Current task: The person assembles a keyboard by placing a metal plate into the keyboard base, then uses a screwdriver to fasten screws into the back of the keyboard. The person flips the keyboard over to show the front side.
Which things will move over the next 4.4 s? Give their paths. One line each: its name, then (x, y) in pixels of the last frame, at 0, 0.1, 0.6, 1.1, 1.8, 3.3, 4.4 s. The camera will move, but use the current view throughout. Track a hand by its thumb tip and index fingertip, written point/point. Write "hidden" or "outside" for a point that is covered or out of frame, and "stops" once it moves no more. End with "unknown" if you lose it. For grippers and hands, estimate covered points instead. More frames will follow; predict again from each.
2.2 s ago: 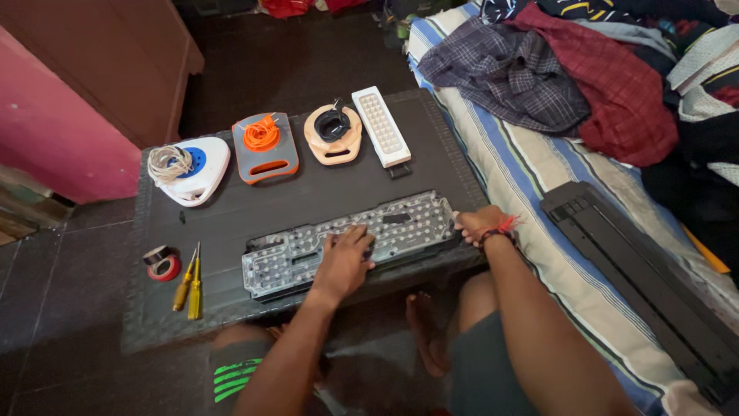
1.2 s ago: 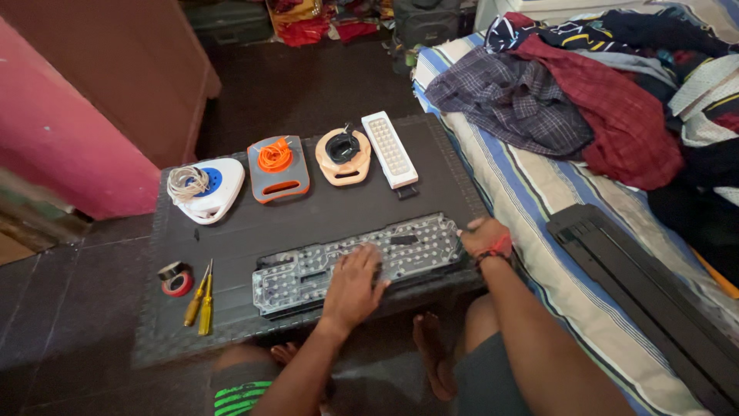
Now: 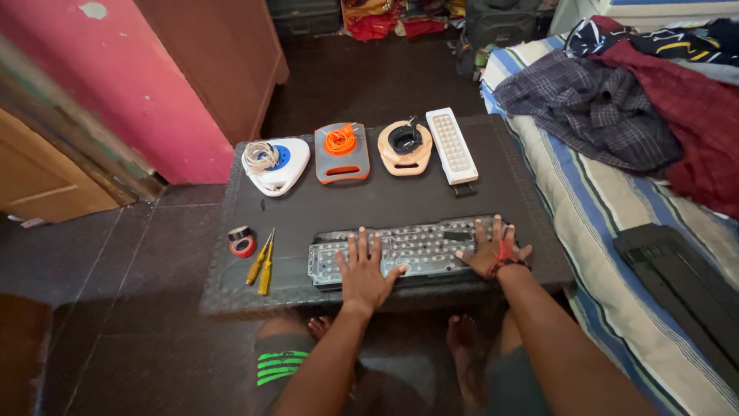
transparent keyboard membrane sheet: hidden hidden hidden (731, 347) (612, 263) (397, 260) (386, 260)
left hand: (404, 266)/(375, 234) (402, 265)/(371, 233) (444, 259)/(416, 218) (547, 293)/(538, 248) (491, 293)/(497, 236) (326, 244)/(324, 242) (386, 267)/(382, 238)
right hand: (456, 253)/(478, 220) (457, 255)/(480, 221) (541, 240)/(555, 237) (729, 346)/outside (570, 261)/(568, 223) (440, 243)/(448, 235) (385, 262)/(381, 234)

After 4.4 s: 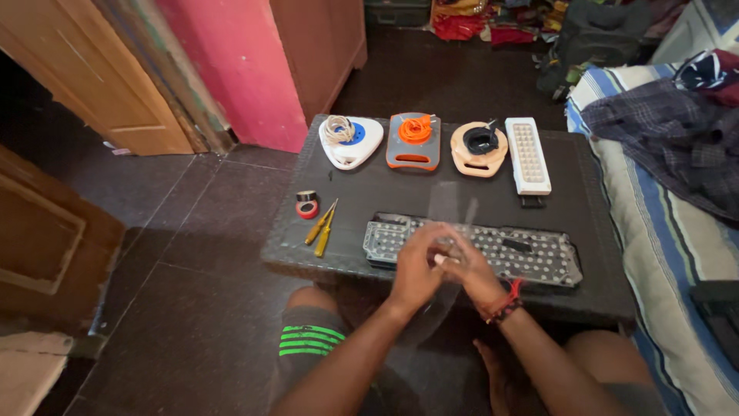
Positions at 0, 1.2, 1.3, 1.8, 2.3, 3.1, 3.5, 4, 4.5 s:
transparent keyboard membrane sheet: (445, 254) (425, 249) (444, 239) (446, 251) (451, 251) (464, 250) (467, 253) (467, 252) (473, 254)
left hand: (444, 261)/(447, 231) (356, 219)/(349, 219) (368, 226)/(356, 225) (365, 239)/(353, 241) (359, 236)/(341, 229) (368, 229)/(362, 221) (369, 230)/(362, 224) (367, 235)/(363, 219) (433, 262)/(422, 236)
right hand: (443, 256)/(443, 228) (489, 281)/(490, 283) (527, 249)/(535, 250) (538, 269)/(559, 288) (556, 264)/(561, 269) (574, 261)/(578, 266) (576, 270)/(585, 280) (560, 250)/(568, 238) (464, 266)/(482, 245)

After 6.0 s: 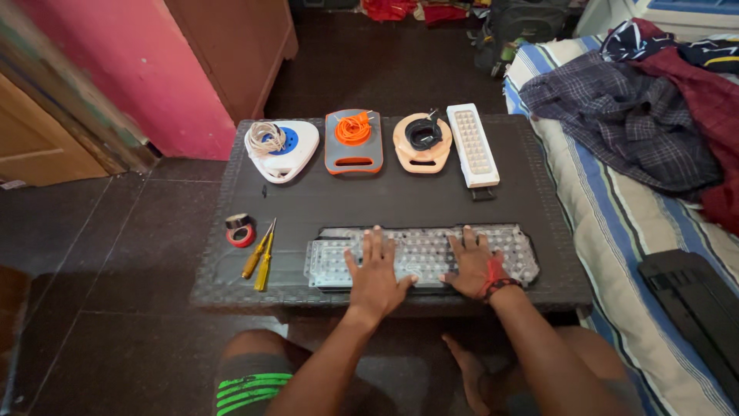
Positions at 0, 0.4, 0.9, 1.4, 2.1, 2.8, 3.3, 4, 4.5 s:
left hand: (414, 278)/(389, 239) (424, 291)/(419, 247) (423, 286)/(432, 254) (426, 294)/(427, 249) (423, 293)/(429, 252) (343, 251)/(335, 231) (329, 245)/(334, 235) (329, 234)/(329, 235) (324, 234)/(328, 234)
right hand: (441, 280)/(450, 235) (454, 295)/(449, 235) (462, 293)/(442, 236) (461, 297)/(445, 238) (451, 290)/(446, 234) (457, 290)/(453, 237) (458, 294)/(455, 239) (454, 290)/(452, 236) (451, 284)/(451, 232)

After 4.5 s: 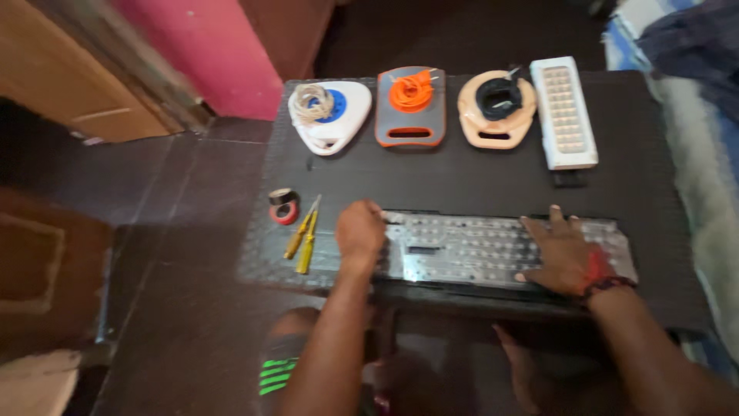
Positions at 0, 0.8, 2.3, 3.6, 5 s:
transparent keyboard membrane sheet: (497, 250) (475, 248) stops
left hand: (374, 213)/(379, 212) (384, 216)/(373, 217) (395, 217)/(384, 197) (491, 269)/(478, 220) (389, 213)/(361, 205)
right hand: (520, 279)/(525, 217) (527, 270)/(553, 205) (608, 246)/(620, 241) (613, 231)/(626, 236) (621, 222)/(621, 239)

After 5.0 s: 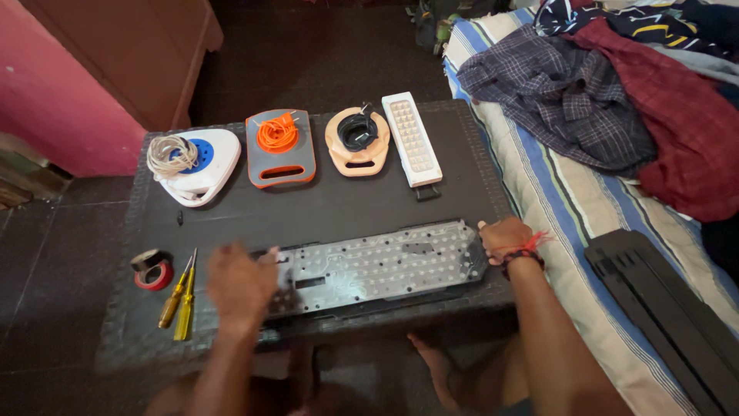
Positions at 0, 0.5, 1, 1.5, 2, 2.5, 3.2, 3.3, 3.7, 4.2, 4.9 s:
black keyboard base with rubber domes: (367, 274) (372, 266) (367, 263) (365, 256) (372, 255) (384, 258) (391, 259) (390, 261) (387, 259) (378, 261) (394, 286)
transparent keyboard membrane sheet: (367, 270) (369, 265) (365, 263) (361, 255) (367, 253) (378, 256) (383, 258) (382, 260) (380, 259) (373, 260) (395, 284)
left hand: (272, 256)/(243, 253) (256, 264)/(253, 285) (248, 253)/(244, 258) (249, 250)/(246, 256) (251, 255)/(247, 253) (269, 254)/(258, 261) (270, 260)/(266, 258) (275, 264)/(271, 257) (279, 273)/(271, 260) (274, 270)/(268, 261) (282, 263)/(267, 249)
right hand: (478, 223)/(482, 237) (478, 218)/(493, 231) (480, 223)/(488, 228) (471, 221)/(488, 224) (479, 213)/(497, 222) (485, 214)/(502, 220) (499, 220)/(503, 229) (497, 218)/(501, 223) (496, 216)/(505, 223) (488, 226)/(502, 228) (563, 229)/(559, 227)

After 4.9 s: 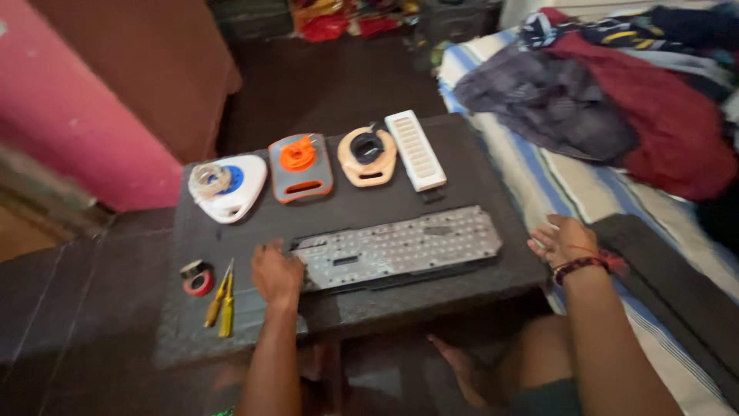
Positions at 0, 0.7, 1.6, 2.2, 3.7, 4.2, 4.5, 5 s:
black keyboard back cover: (670, 295) (718, 329) (418, 216) (394, 235) (396, 236) (397, 262) (393, 251) (394, 243)
left hand: (299, 259)/(285, 248) (454, 282)/(454, 274) (321, 244)/(328, 242) (289, 251)/(307, 256) (282, 245)/(277, 231) (288, 251)/(283, 246) (289, 255)/(276, 245) (297, 252)/(282, 233)
right hand: (552, 217)/(550, 217) (672, 275)/(656, 282) (502, 221)/(489, 226) (499, 221)/(501, 218) (536, 194)/(511, 191) (492, 226)/(497, 225) (495, 222)/(497, 213) (488, 221)/(497, 210)

